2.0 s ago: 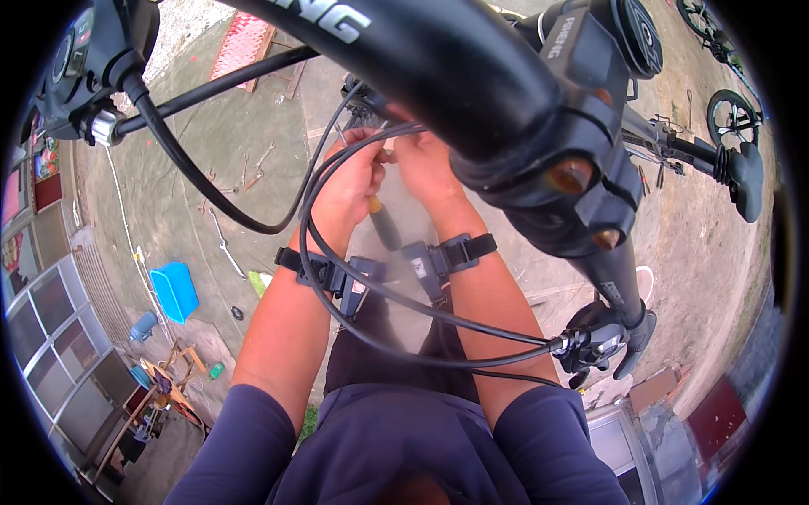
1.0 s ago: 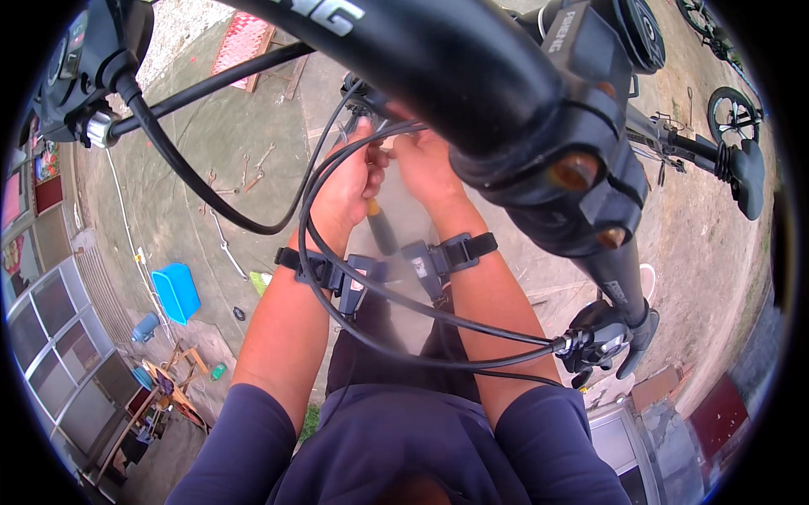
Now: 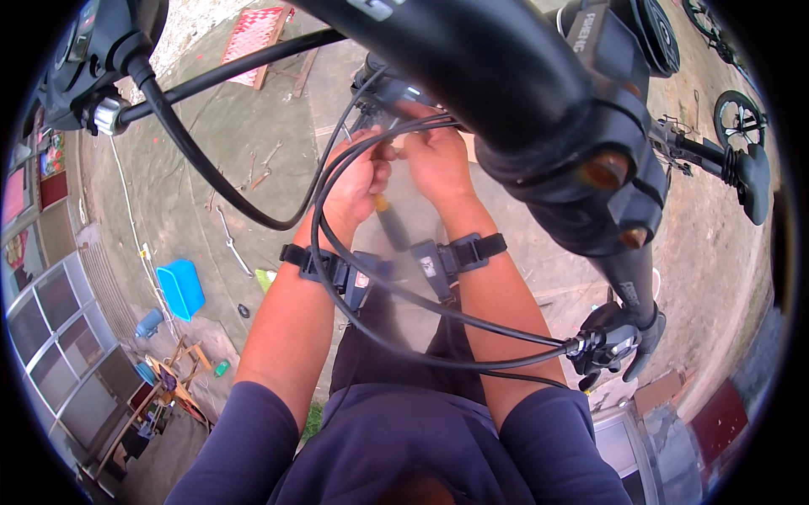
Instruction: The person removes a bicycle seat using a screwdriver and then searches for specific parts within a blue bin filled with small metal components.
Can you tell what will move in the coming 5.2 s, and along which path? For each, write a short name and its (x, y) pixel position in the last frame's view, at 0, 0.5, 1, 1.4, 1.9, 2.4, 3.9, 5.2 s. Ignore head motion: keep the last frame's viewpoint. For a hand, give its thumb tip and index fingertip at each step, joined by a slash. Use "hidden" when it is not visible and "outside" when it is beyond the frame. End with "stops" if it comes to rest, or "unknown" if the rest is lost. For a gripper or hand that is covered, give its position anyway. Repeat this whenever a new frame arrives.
screwdriver with green and orange handle: (379, 201) (378, 203) (353, 208) (326, 223) hidden hidden (263, 230) (294, 172)
long silver bolt: hidden hidden (366, 132) (341, 142) (303, 169) (281, 180) (297, 183) hidden
left hand: (380, 131)/(385, 135) (377, 128)/(389, 139) (360, 148)/(366, 147) (335, 166)/(340, 163) (311, 196)/(304, 186) (294, 210)/(276, 204) (307, 208)/(293, 201) (296, 117)/(303, 110)
right hand: (416, 134)/(402, 105) (413, 135)/(401, 106) (412, 134)/(400, 107) (424, 128)/(417, 104) (435, 120)/(430, 107) (437, 117)/(438, 105) (434, 116)/(433, 104) (418, 116)/(422, 110)

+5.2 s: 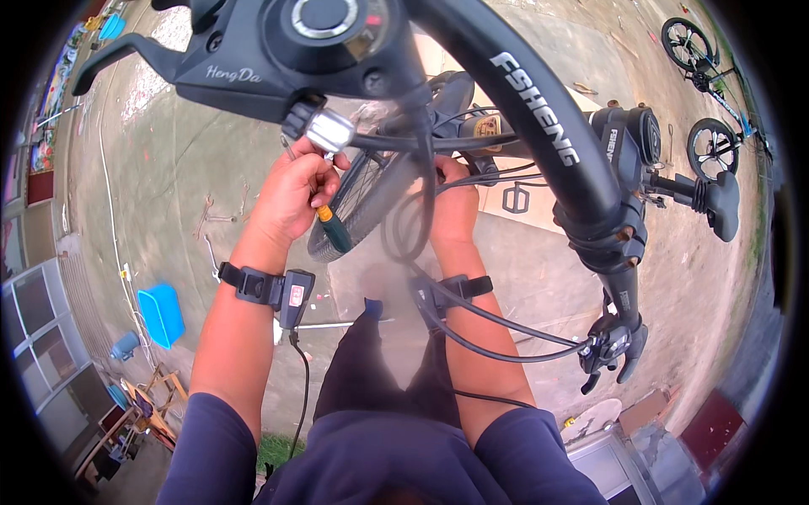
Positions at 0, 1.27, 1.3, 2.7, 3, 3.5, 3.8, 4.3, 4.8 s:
screwdriver with green and orange handle: (321, 208) (367, 119) (369, 119) hidden hidden (142, 332) (146, 405) (151, 420) (182, 487)
black plastic mudguard with metal bracket: (450, 96) (455, 95) (457, 93) hidden hidden (145, 283) (112, 417) hidden hidden
left hand: (328, 155)/(334, 149) (436, 112)/(423, 119) (439, 110)/(427, 118) (425, 33)/(420, 36) (248, 54)/(271, 54) (138, 294)/(165, 283) (120, 374)/(146, 356) (124, 390)/(147, 386) (154, 488)/(197, 473)
right hand: (432, 165)/(435, 159) (441, 198)/(434, 194) (442, 199)/(435, 195) (449, 251)/(442, 247) (412, 248)/(401, 240) (241, 315)/(244, 291) (211, 451)/(198, 397) outside outside

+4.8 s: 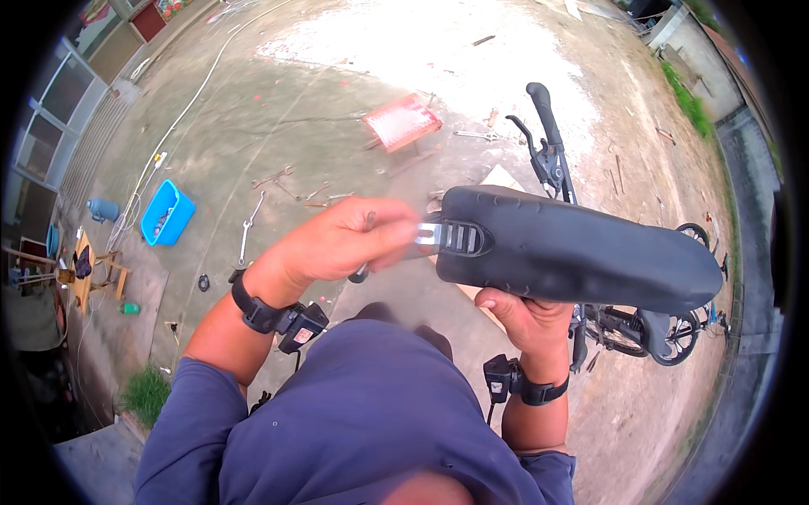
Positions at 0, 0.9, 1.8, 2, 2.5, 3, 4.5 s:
screwdriver with green and orange handle: (362, 263) (376, 266) hidden hidden hidden hidden (424, 227)
black plastic mudguard with metal bracket: (571, 255) (573, 258) (573, 270) (581, 283) (587, 282) (597, 268) (571, 251)
left hand: (413, 226)/(421, 249) (426, 240)/(428, 261) (461, 249)/(458, 255) (464, 246)/(454, 252) (475, 239)/(460, 242) (489, 231)/(481, 238) (504, 267)/(485, 256)
right hand: (472, 306)/(501, 248) (481, 306)/(504, 254) (477, 288)/(499, 240) (471, 288)/(496, 245) (482, 280)/(509, 243) (518, 270)/(543, 237) (552, 273)/(543, 239)

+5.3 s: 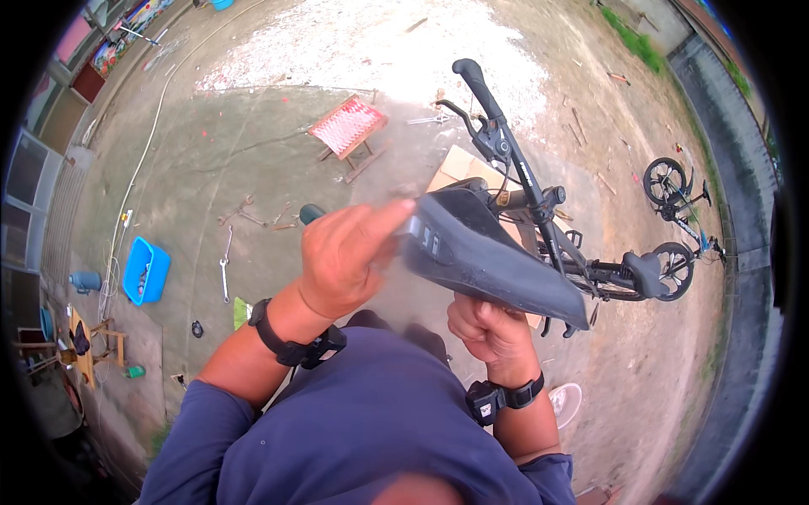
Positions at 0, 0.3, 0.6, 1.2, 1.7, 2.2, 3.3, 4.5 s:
screwdriver with green and orange handle: (322, 222) (326, 227) (369, 287) (361, 285) (362, 284) (361, 286) (428, 363) (485, 428)
black plastic mudguard with metal bracket: (493, 263) (498, 259) (519, 259) (514, 244) (516, 246) (507, 257) (483, 393) (507, 439)
left hand: (385, 236)/(409, 200) (381, 246)/(404, 211) (400, 283)/(404, 263) (403, 301)/(395, 299) (403, 300)/(395, 298) (406, 302)/(398, 305) (443, 398)/(442, 386) (491, 446)/(490, 438)
right hand: (506, 306)/(461, 265) (539, 293)/(489, 261) (533, 249)/(518, 245) (526, 244)/(506, 231) (524, 246)/(505, 234) (521, 254)/(502, 248) (495, 408)/(519, 382) (502, 448)/(524, 428)

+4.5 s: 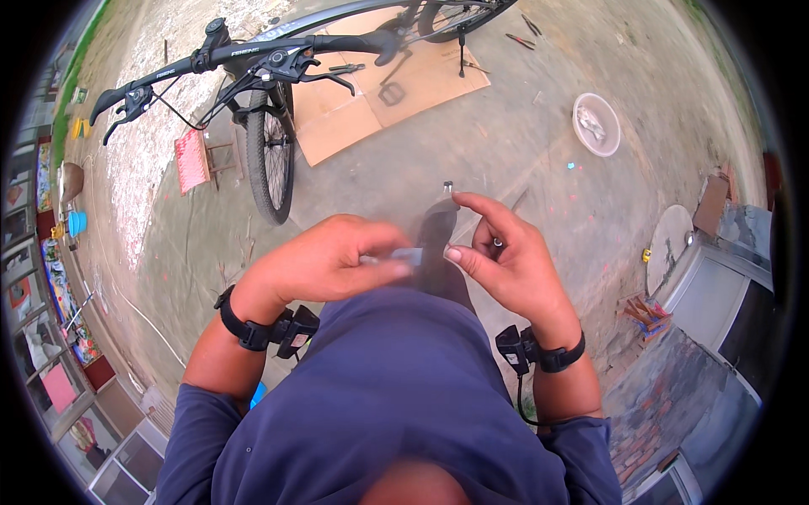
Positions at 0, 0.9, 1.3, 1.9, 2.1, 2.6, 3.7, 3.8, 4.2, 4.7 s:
screwdriver with green and orange handle: (367, 260) hidden hidden hidden hidden (280, 363) (268, 397) (268, 399) (243, 416) (227, 418)
black plastic mudguard with metal bracket: (436, 240) (407, 227) (389, 221) (386, 222) (353, 228) (243, 288) (165, 356) (166, 365) (176, 393) (184, 391)
long silver bolt: hidden hidden hidden hidden hidden (280, 323) hidden hidden (235, 408) (228, 413)
left hand: (404, 272)/(404, 261) (381, 231)/(382, 246) (368, 227)/(373, 243) (363, 230)/(373, 242) (354, 242)/(360, 246) (274, 330)/(279, 324) (253, 389)/(258, 384) (253, 390)/(257, 386) (233, 409)/(237, 406) (227, 415)/(230, 412)
right hand: (453, 254)/(459, 201) (397, 254)/(404, 218) (388, 249)/(393, 216) (389, 255)/(392, 228) (387, 241)/(382, 232) (251, 260)/(251, 258) (146, 339)/(149, 335) (148, 350)/(151, 347) (159, 383)/(161, 379) (173, 385)/(175, 382)

